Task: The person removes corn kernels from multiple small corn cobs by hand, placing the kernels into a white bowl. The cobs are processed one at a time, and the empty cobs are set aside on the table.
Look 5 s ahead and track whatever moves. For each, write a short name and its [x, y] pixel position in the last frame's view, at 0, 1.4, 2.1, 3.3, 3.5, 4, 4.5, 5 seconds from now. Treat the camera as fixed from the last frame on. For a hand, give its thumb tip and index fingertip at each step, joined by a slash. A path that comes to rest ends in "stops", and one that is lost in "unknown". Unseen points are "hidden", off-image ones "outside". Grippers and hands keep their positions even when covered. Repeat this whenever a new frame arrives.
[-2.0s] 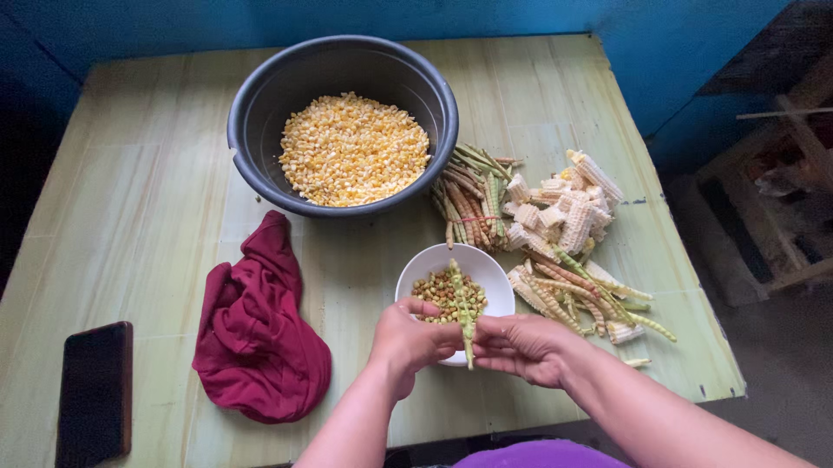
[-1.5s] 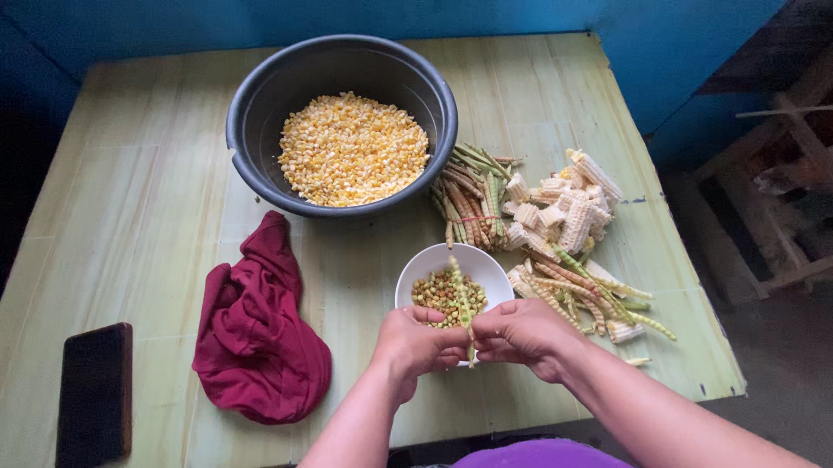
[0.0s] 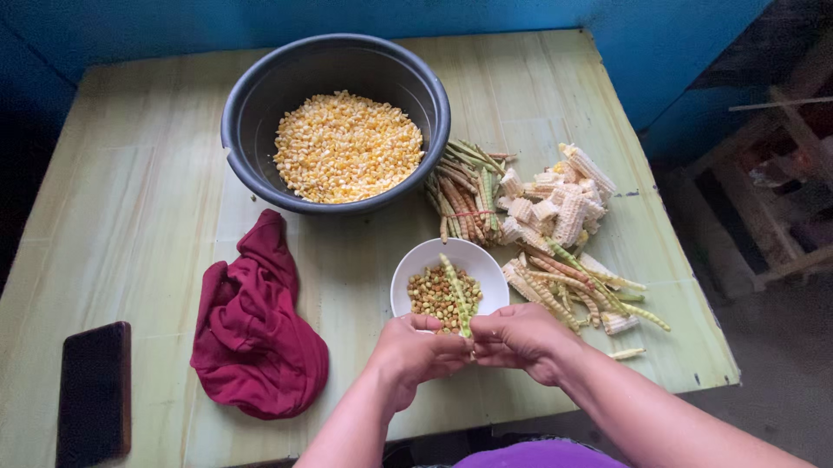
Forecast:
green bean pod: [459, 302] [457, 312] [459, 327] [460, 330] [460, 332] [460, 344] [469, 341] [470, 345]
left hand: [464, 346]/[440, 325] [461, 352]/[452, 340] [471, 358]/[457, 335] [478, 344]/[457, 326] [470, 351]/[459, 331] [468, 356]/[463, 334] [457, 327]/[444, 331] [453, 306]/[446, 314]
right hand: [472, 327]/[478, 332] [477, 344]/[475, 348] [468, 339]/[459, 346] [457, 317]/[456, 315] [456, 315]/[450, 315] [452, 324]/[440, 299] [453, 317]/[444, 298] [454, 303]/[450, 308]

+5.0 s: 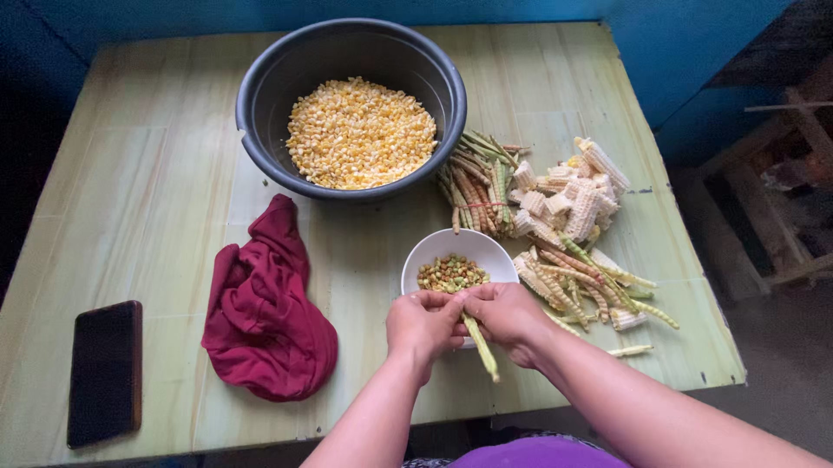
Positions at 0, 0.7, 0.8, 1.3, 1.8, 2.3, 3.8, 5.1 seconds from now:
green bean pod: [478, 339] [453, 340] [443, 333] [458, 283] [553, 268] [571, 289] stops
pale yellow-green bean pod: hidden hidden hidden hidden hidden hidden [488, 154] [635, 175]
left hand: [462, 300]/[455, 308] [449, 299]/[449, 304] [442, 294]/[444, 298] [427, 260]/[429, 277] [434, 281]/[427, 270] [445, 283]/[438, 273] [439, 277]/[433, 273] [631, 195]/[628, 179]
right hand: [463, 298]/[458, 302] [465, 280]/[459, 287] [461, 280]/[454, 289] [465, 297]/[457, 295] [554, 274]/[553, 269] [513, 178]/[511, 162] [492, 161]/[498, 158] [685, 153]/[652, 162]

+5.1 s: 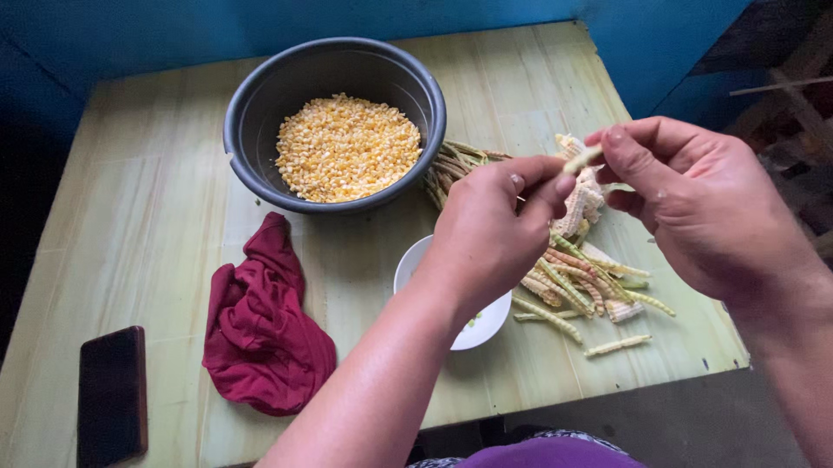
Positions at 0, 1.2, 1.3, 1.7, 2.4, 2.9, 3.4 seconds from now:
pale yellow-green bean pod: [577, 164] [573, 180] [558, 182] [549, 186] [555, 187] [551, 200] [522, 224]
left hand: [569, 182]/[570, 168] [604, 171]/[594, 160] [596, 176]/[578, 165] [577, 175]/[568, 168] [565, 187]/[567, 181] [558, 204]/[549, 205] [530, 234]/[528, 242]
right hand: [619, 141]/[594, 150] [622, 144]/[589, 173] [624, 149]/[591, 179] [589, 179]/[585, 162] [583, 186]/[584, 166] [587, 194]/[569, 204] [557, 253]/[537, 233]

